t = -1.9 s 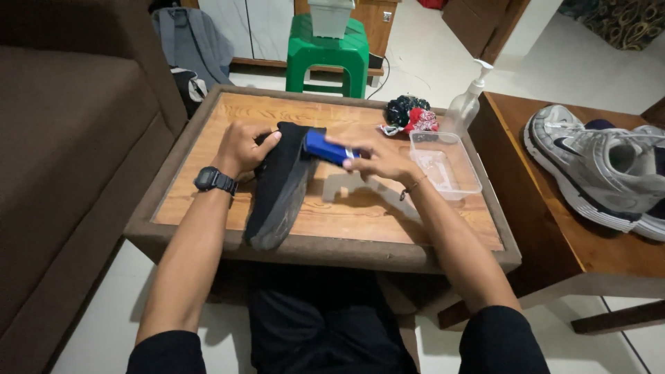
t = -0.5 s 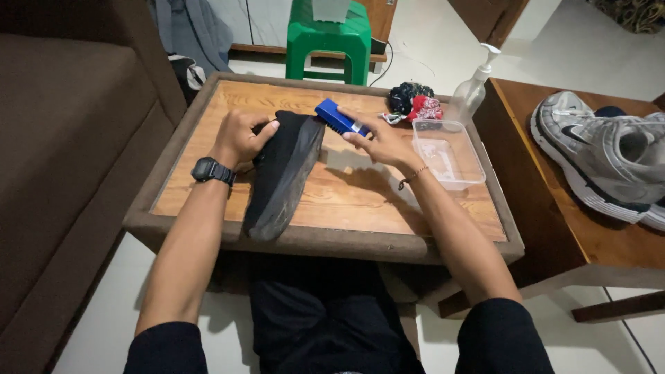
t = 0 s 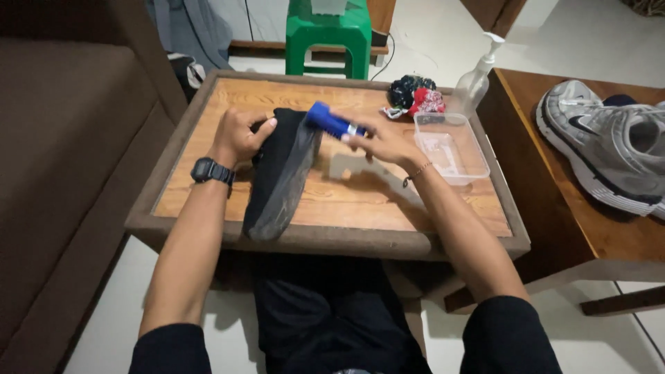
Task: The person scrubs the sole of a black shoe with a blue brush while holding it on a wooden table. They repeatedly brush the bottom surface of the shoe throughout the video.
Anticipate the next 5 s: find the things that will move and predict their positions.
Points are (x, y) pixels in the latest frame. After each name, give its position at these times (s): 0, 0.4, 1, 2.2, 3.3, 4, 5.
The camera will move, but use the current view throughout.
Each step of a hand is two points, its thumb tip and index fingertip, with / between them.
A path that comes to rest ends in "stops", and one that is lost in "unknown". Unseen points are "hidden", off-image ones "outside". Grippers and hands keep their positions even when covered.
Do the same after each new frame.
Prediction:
right hand: (341, 138)/(333, 121) (340, 137)/(330, 110) (345, 136)/(347, 108) (348, 132)/(345, 115) (334, 141)/(326, 119) (340, 139)/(335, 117) (340, 137)/(336, 120)

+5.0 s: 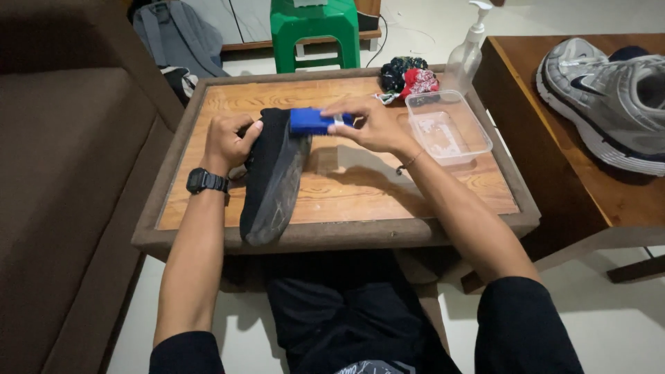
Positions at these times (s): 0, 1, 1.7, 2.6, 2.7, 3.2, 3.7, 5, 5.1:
blue shoe brush: (321, 122) (327, 112) (327, 112) (322, 121) (326, 110) (327, 114) (326, 118) (329, 117) (330, 109)
right hand: (329, 129)/(323, 111) (332, 124)/(327, 106) (334, 124)/(326, 105) (331, 125)/(322, 106) (332, 121)/(325, 103) (334, 124)/(326, 106) (334, 124)/(324, 104) (335, 122)/(326, 103) (337, 118)/(328, 98)

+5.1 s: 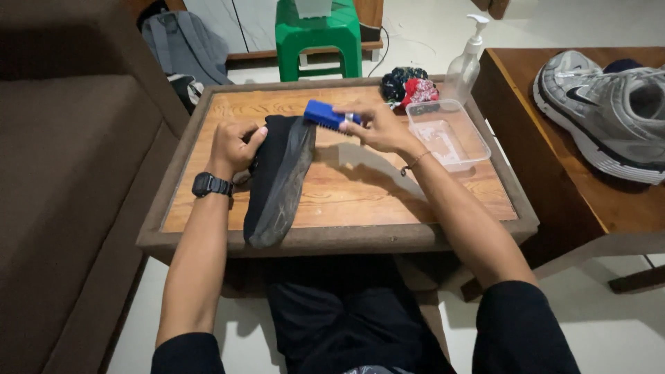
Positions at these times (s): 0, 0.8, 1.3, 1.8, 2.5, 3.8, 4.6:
blue shoe brush: (334, 117) (333, 127) (332, 127) (329, 128) (328, 133) (333, 117) (335, 122)

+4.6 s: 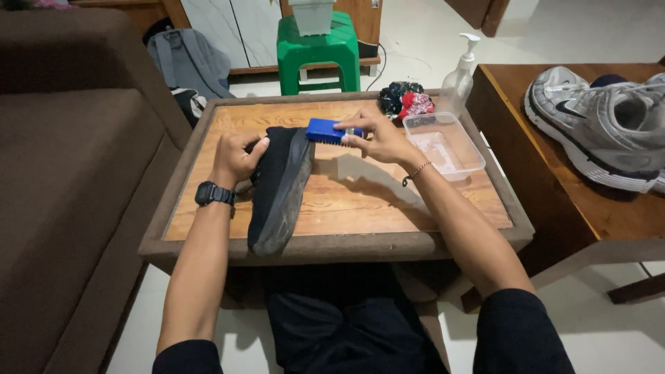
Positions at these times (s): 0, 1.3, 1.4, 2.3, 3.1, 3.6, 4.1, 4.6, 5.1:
blue shoe brush: (336, 133) (330, 130) (325, 137) (326, 140) (325, 140) (323, 139) (322, 144) (326, 135) (327, 139)
right hand: (343, 138)/(334, 122) (337, 142)/(331, 123) (336, 147)/(328, 127) (337, 145)/(327, 123) (338, 149)/(329, 129) (336, 148)/(326, 128) (335, 153)/(325, 134) (337, 144)/(328, 127) (339, 146)/(329, 127)

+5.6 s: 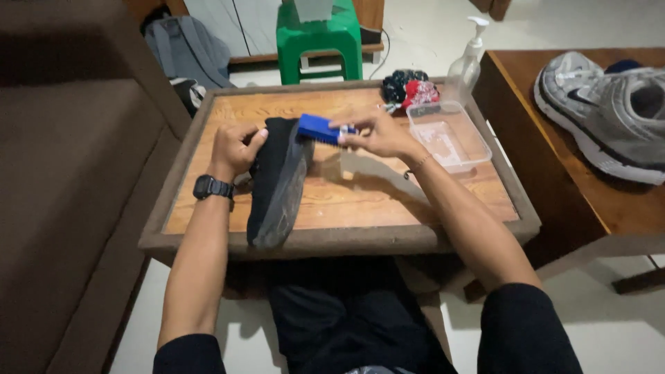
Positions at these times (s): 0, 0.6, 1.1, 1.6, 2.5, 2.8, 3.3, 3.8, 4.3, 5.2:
blue shoe brush: (327, 131) (328, 125) (326, 130) (325, 131) (328, 125) (324, 139) (327, 132) (325, 135) (331, 170) (319, 140)
right hand: (340, 140)/(332, 119) (339, 137)/(336, 119) (339, 141)/(334, 124) (339, 140)/(333, 124) (342, 133)/(334, 115) (340, 141)/(334, 126) (340, 136)/(333, 120) (338, 140)/(333, 128) (337, 199)/(316, 174) (319, 150)/(310, 124)

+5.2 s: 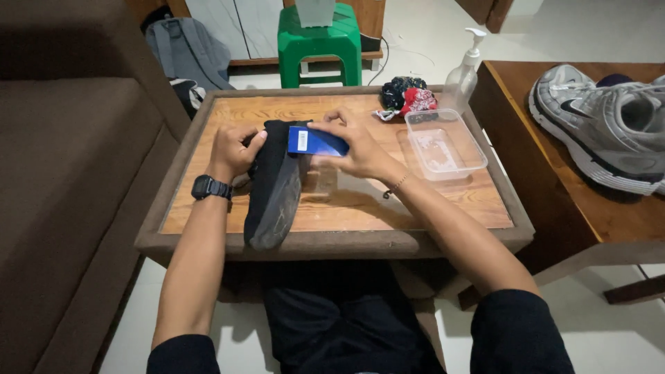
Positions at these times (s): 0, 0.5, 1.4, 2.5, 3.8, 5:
right hand: (318, 153)/(309, 127) (322, 147)/(312, 130) (328, 151)/(320, 130) (327, 146)/(321, 125) (330, 147)/(321, 128) (331, 151)/(320, 131)

